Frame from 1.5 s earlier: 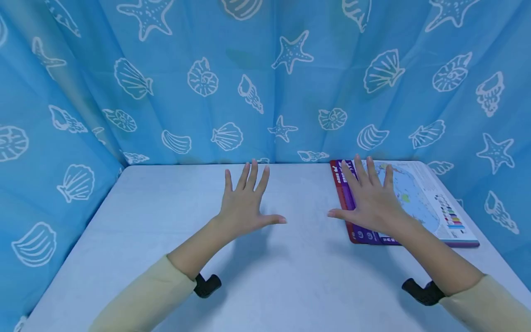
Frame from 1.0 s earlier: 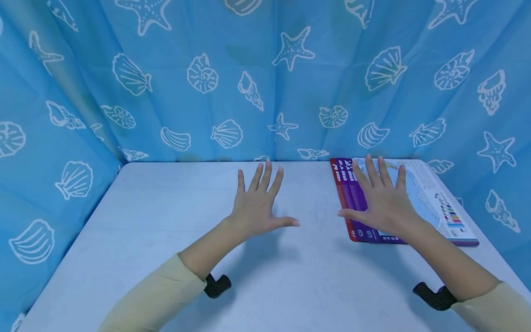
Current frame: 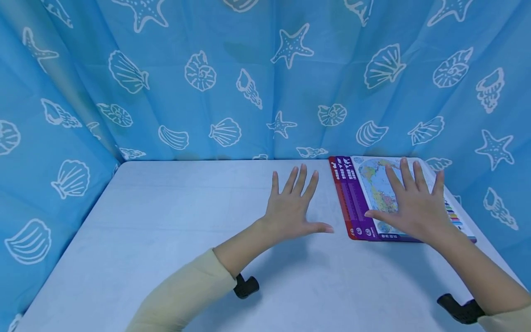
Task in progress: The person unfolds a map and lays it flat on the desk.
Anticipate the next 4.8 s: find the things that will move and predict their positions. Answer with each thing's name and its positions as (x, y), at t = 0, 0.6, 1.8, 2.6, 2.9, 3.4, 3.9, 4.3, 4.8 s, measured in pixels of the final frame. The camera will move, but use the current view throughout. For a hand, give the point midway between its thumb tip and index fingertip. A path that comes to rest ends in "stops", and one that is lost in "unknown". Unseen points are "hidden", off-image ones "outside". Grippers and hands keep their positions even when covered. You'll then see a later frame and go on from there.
right hand: (377, 188) (397, 192) (422, 198) (434, 213) (435, 214) (434, 215) (436, 214) (435, 216) (427, 217)

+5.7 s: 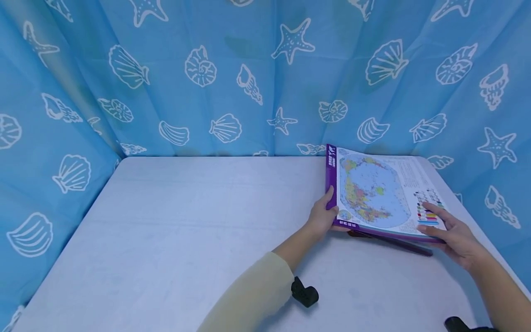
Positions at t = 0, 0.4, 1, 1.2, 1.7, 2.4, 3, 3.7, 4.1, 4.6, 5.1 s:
folding world map with purple border: (380, 192) (372, 187) (352, 178) (343, 176) (323, 172) (288, 165) (257, 170) (240, 171) (236, 173) stops
left hand: (336, 194) (326, 191) (306, 187) (297, 185) (273, 187) (238, 185) (211, 191) (190, 195) (184, 191) (178, 189) (171, 190)
right hand: (420, 210) (412, 207) (394, 201) (387, 200) (368, 194) (334, 183) (305, 186) (289, 185) (289, 182) (299, 178) (310, 176)

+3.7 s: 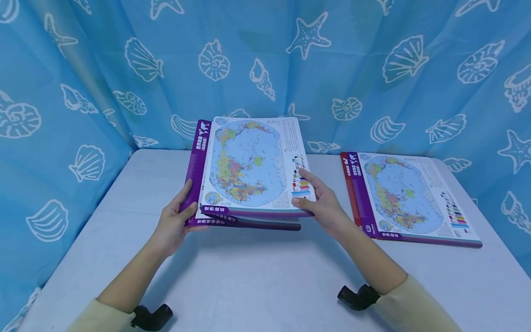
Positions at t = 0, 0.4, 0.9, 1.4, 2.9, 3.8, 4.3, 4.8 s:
folding world map with purple border: (251, 167) (246, 169) (248, 169) (245, 171) (249, 168) (241, 174) (237, 182) (238, 190)
left hand: (201, 189) (195, 185) (189, 183) (182, 183) (145, 185) (127, 197) (115, 200) (113, 202)
right hand: (299, 183) (300, 180) (310, 176) (321, 174) (344, 176) (350, 187) (349, 199) (352, 208)

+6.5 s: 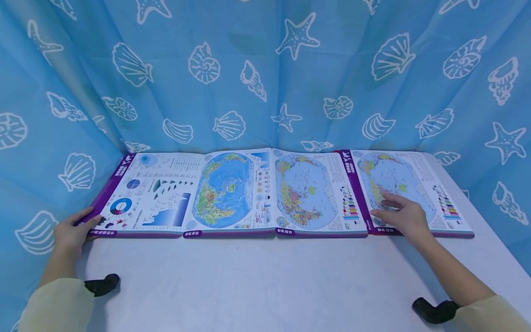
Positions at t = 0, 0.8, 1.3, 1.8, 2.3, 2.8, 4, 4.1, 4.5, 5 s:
left hand: (106, 211) (106, 212) (105, 211) (104, 210) (104, 210) (107, 210) (158, 180) (165, 180) (193, 180) (228, 182)
right hand: (376, 199) (407, 204) (427, 210) (437, 216) stops

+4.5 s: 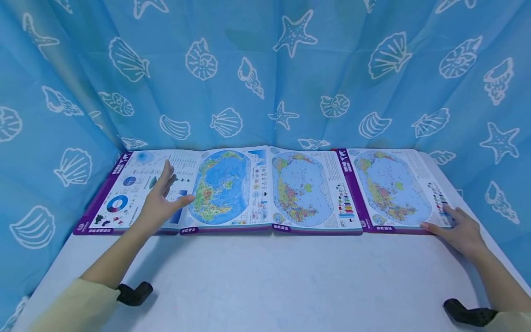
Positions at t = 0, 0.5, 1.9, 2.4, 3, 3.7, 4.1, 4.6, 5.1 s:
folding world map with purple border: (397, 188) (397, 188) (397, 188) (397, 188) (397, 188) (401, 190) (403, 191) (410, 197) hidden
left hand: (189, 178) (225, 180) (303, 161) (341, 175) (370, 204) (380, 219) (375, 214) (372, 217) (373, 219)

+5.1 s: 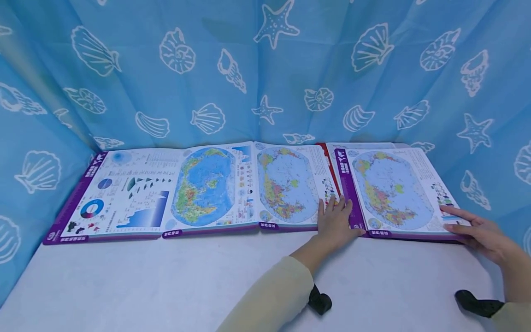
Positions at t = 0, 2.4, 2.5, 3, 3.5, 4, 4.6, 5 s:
folding world map with purple border: hidden (403, 196) (404, 196) (404, 197) (402, 203) (393, 209) (385, 196) (364, 185)
left hand: (359, 212) (364, 223) (364, 226) (367, 224) (372, 211) (367, 213) (357, 206) (332, 197)

